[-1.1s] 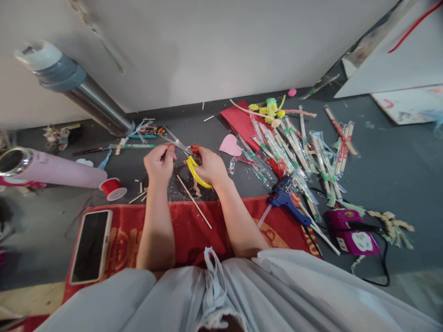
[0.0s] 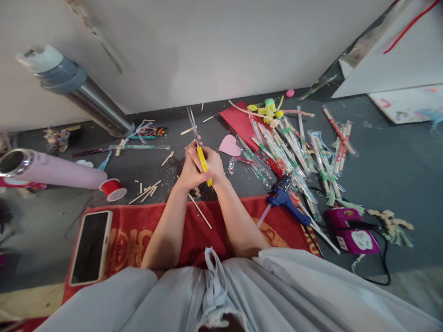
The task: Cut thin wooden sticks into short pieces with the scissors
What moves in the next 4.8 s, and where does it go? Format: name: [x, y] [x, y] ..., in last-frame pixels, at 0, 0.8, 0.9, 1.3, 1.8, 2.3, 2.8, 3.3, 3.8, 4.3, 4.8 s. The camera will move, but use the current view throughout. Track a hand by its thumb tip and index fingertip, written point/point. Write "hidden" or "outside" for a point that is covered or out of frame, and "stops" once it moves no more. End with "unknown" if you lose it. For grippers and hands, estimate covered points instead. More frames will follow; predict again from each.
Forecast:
scissors with yellow and red handles: [199, 147] [194, 149] [192, 151] [191, 153] [191, 153] [190, 155] [191, 152] [206, 143] [205, 143] [196, 147] [189, 154]
short thin wooden stick: [188, 130] [180, 138] [176, 140] [175, 144] [176, 144] [176, 143] [177, 139] [196, 125] [195, 126] [184, 133] [173, 144]
left hand: [209, 176]/[200, 141] [182, 147]/[172, 130] [176, 145]/[170, 136] [174, 145]/[175, 148] [176, 145]/[177, 148] [175, 147]/[178, 153] [177, 145]/[178, 139] [219, 181]/[203, 137] [219, 180]/[202, 139] [188, 150]/[183, 133] [173, 142]/[175, 150]
right hand: [188, 150]/[192, 157] [185, 154]/[195, 151] [183, 157]/[195, 150] [181, 164]/[192, 151] [181, 164]/[193, 151] [181, 163]/[191, 154] [182, 159]/[191, 156] [193, 146]/[194, 155] [192, 147]/[194, 157] [186, 153]/[195, 155] [181, 162]/[191, 153]

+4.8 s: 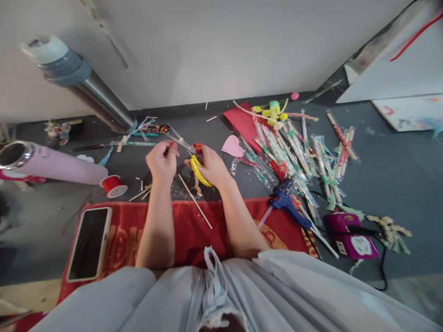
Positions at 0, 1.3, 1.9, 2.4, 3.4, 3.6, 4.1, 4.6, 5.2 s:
left hand: [177, 140]/[178, 148] [178, 143]/[187, 142] [177, 145]/[187, 144] [174, 149]/[185, 149] [174, 144]/[182, 145] [179, 142]/[180, 144] [179, 143]/[182, 154] [180, 142]/[180, 153] [180, 144]/[181, 149]
right hand: [184, 161]/[194, 152] [184, 164]/[193, 155] [184, 167]/[192, 157] [181, 170]/[192, 159] [181, 168]/[188, 156] stops

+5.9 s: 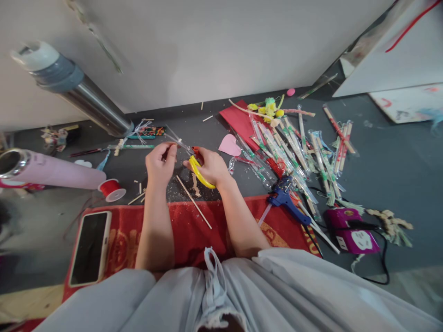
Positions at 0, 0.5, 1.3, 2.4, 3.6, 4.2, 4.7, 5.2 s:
scissors with yellow and red handles: [190, 154] [200, 146] [199, 147] [189, 156] [189, 156] [199, 147] [198, 148] [193, 151]
short thin wooden stick: [177, 142] [189, 131] [188, 131] [176, 144] [176, 145] [188, 130] [186, 131] [178, 138]
left hand: [177, 144]/[178, 149] [207, 177]/[201, 139] [208, 175]/[200, 141] [171, 145]/[179, 153] [171, 143]/[175, 158] [210, 179]/[201, 138] [210, 177]/[200, 142] [178, 145]/[173, 134]
right hand: [181, 163]/[191, 156] [188, 150]/[195, 157] [188, 151]/[192, 157] [180, 163]/[188, 157] [179, 164]/[189, 154] [186, 150]/[193, 159] [186, 151]/[191, 158] [183, 156]/[193, 156]

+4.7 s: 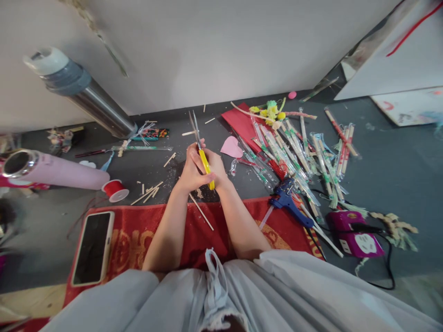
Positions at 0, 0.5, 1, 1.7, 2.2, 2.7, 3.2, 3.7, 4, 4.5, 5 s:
scissors with yellow and red handles: [201, 149] [195, 152] [193, 156] [192, 157] [191, 158] [191, 160] [194, 156] [193, 155] [193, 156] [192, 156] [205, 146]
short thin wooden stick: [190, 133] [181, 140] [179, 145] [178, 146] [179, 149] [178, 150] [180, 145] [181, 146] [181, 146] [179, 144] [194, 130]
left hand: [213, 178]/[203, 143] [182, 146]/[176, 136] [176, 147]/[181, 156] [177, 146]/[182, 138] [175, 148]/[185, 144] [175, 149]/[184, 147] [178, 144]/[182, 154] [178, 144]/[181, 160] [178, 144]/[180, 160] [179, 143]/[182, 151] [216, 175]/[205, 140]
right hand: [189, 152]/[194, 159] [186, 157]/[196, 157] [181, 167]/[192, 153] [182, 169]/[190, 153] [181, 172]/[191, 160] [181, 173]/[188, 158] [183, 168]/[194, 151] [182, 167]/[193, 151] [182, 168]/[192, 152] [188, 164]/[192, 154] [194, 150]/[197, 160]

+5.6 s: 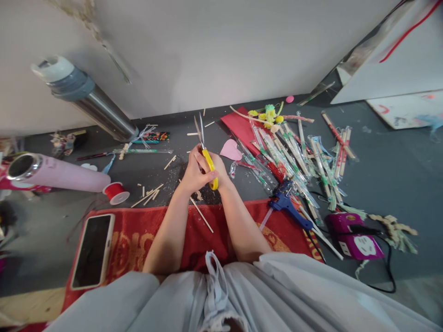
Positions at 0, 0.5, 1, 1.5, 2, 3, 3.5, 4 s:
scissors with yellow and red handles: [204, 149] [192, 160] stops
short thin wooden stick: [193, 134] [180, 145] [180, 147] stops
left hand: [215, 175]/[206, 147] [173, 144]/[180, 154] unknown
right hand: [193, 152]/[196, 163] [183, 165]/[192, 168] [185, 169]/[192, 171] [182, 170]/[191, 168] [180, 171]/[189, 157] [181, 168]/[191, 166] [180, 169]/[192, 170] [182, 170]/[191, 156]

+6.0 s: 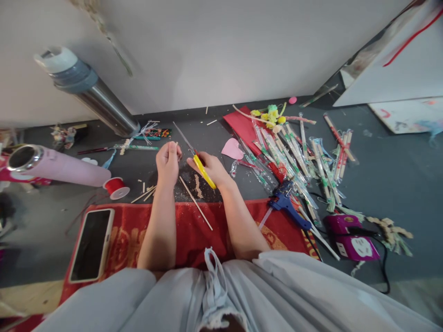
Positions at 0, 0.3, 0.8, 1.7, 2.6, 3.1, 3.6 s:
scissors with yellow and red handles: [195, 155] [197, 152] [214, 142] [237, 137] [233, 139] stops
tiny wooden stick piece: [201, 122] [201, 122] [201, 122] hidden hidden [190, 169] [189, 173]
right hand: [184, 160]/[196, 166] [186, 156]/[198, 164] [206, 141]/[205, 153] [233, 130]/[221, 142] [234, 131]/[216, 141] [232, 133]/[213, 141] [231, 134]/[214, 143]

